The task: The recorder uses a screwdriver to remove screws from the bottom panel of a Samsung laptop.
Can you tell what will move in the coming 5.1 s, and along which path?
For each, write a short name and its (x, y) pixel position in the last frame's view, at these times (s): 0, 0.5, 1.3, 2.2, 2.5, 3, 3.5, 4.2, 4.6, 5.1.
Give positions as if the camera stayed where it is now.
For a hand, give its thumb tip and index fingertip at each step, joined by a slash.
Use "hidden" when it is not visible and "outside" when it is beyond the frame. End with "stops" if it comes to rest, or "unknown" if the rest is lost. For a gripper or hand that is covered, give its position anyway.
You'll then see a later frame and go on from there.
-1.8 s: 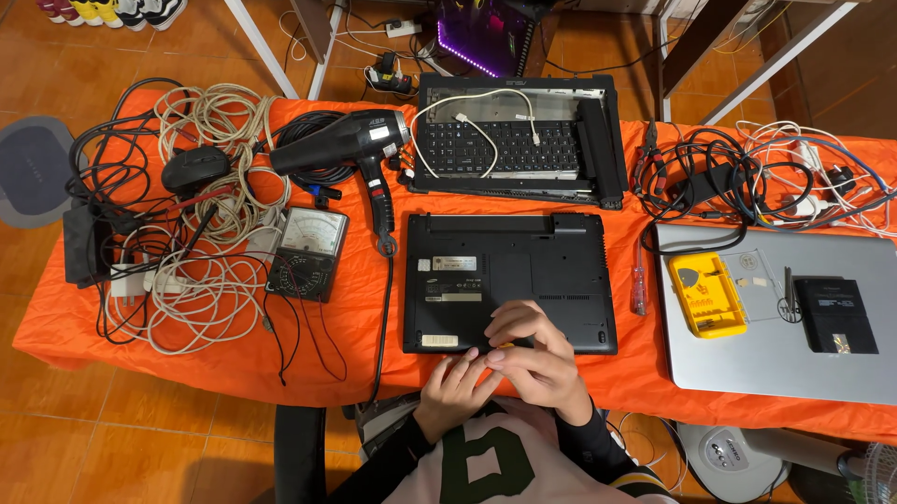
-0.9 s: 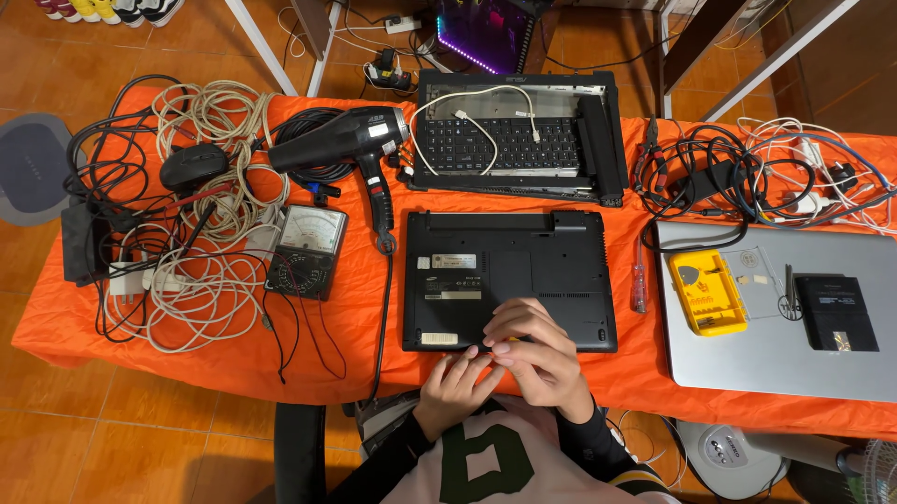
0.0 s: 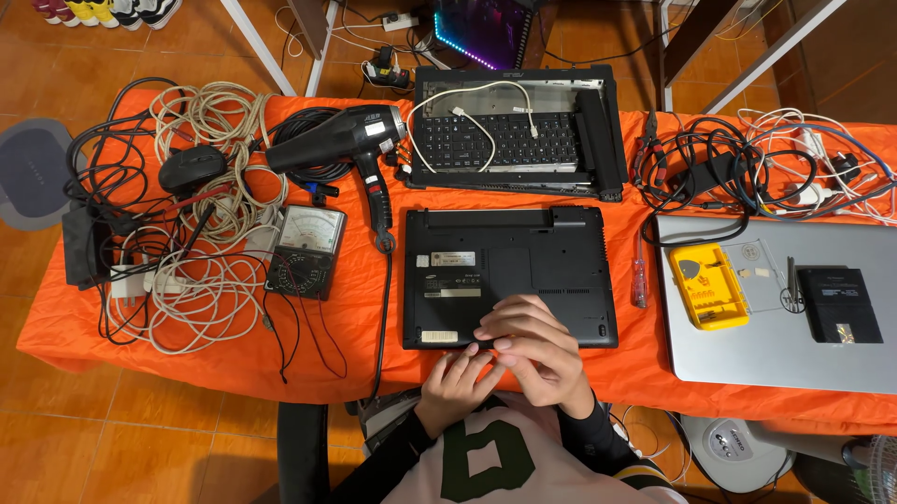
small yellow and gray screwdriver: (507, 340) (511, 338) (512, 338) (510, 342) (508, 342) (511, 356) (539, 369) (524, 335) (526, 340) (525, 343)
right hand: (496, 356)/(497, 343) (501, 353)/(500, 343) (500, 356)/(499, 346) (499, 346)/(500, 333) (506, 344)/(512, 331) (509, 365)/(508, 350) (535, 363)/(550, 369) (521, 340)/(525, 322) (501, 362)/(509, 350) (510, 354)/(510, 342)

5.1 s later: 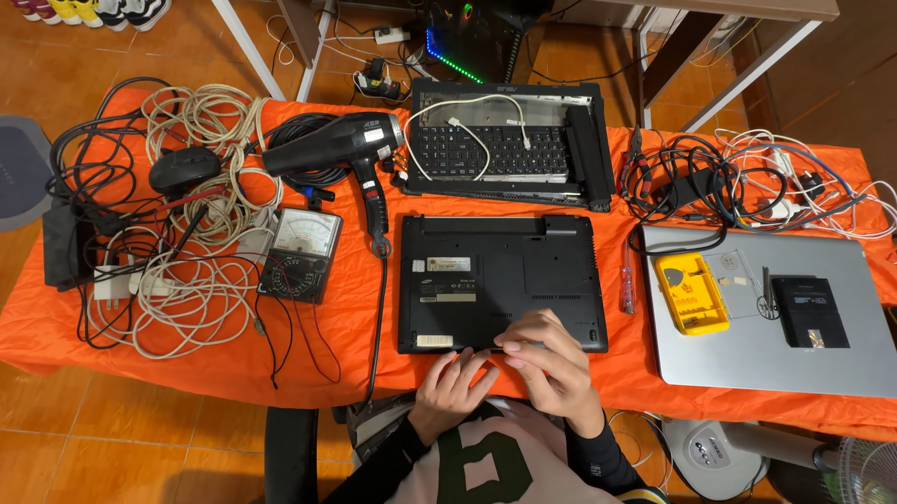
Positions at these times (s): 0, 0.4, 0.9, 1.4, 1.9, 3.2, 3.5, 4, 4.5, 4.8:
right hand: (506, 358)/(508, 345) (495, 366)/(502, 355) (499, 362)/(504, 351) (501, 365)/(503, 350) (505, 359)/(506, 346) (502, 358)/(503, 343) (496, 366)/(501, 345) (497, 360)/(500, 348) (494, 364)/(496, 351) (487, 369)/(495, 355)

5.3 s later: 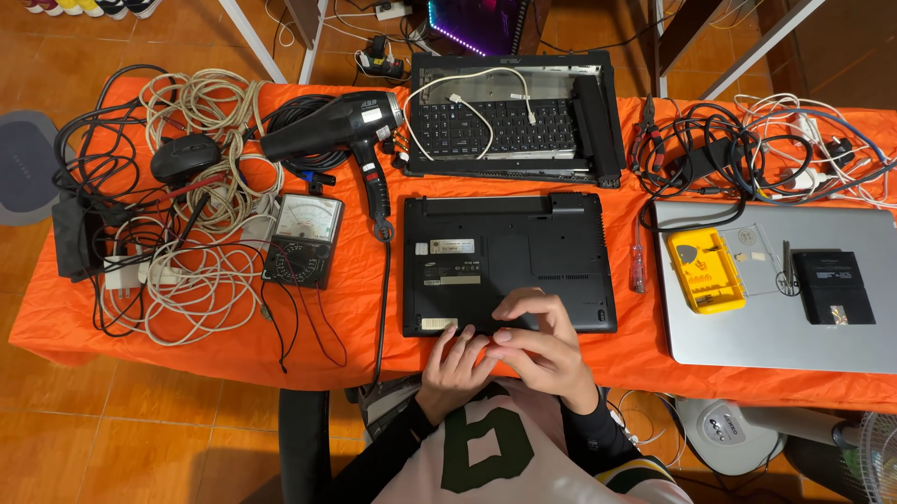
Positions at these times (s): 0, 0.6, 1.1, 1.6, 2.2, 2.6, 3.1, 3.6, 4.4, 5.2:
right hand: (488, 352)/(498, 337) (492, 347)/(501, 331) (493, 348)/(504, 330) (506, 340)/(513, 325) (504, 341)/(511, 326) (501, 348)/(508, 331) (495, 353)/(508, 334) (498, 347)/(503, 335) stops

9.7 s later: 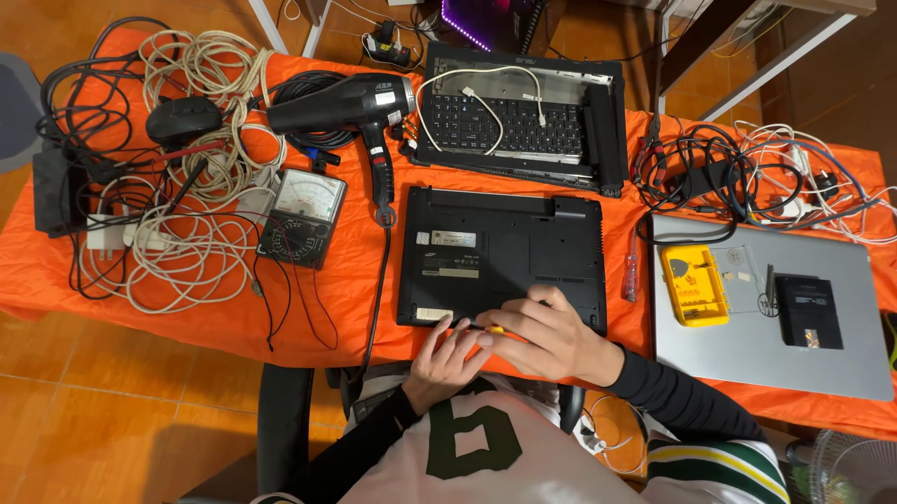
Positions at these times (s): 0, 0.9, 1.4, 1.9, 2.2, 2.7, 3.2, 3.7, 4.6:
small yellow and gray screwdriver: (498, 329) (497, 316) (504, 315) (507, 318) (512, 320) (513, 317) (505, 317) (511, 322) (510, 315)
right hand: (492, 338)/(483, 332) (479, 339)/(484, 320) (498, 322)/(499, 306) (495, 325)/(501, 307) (494, 329)/(507, 312) (505, 324)/(513, 305) (498, 321)/(501, 303) (504, 322)/(506, 305) (505, 322)/(509, 308)

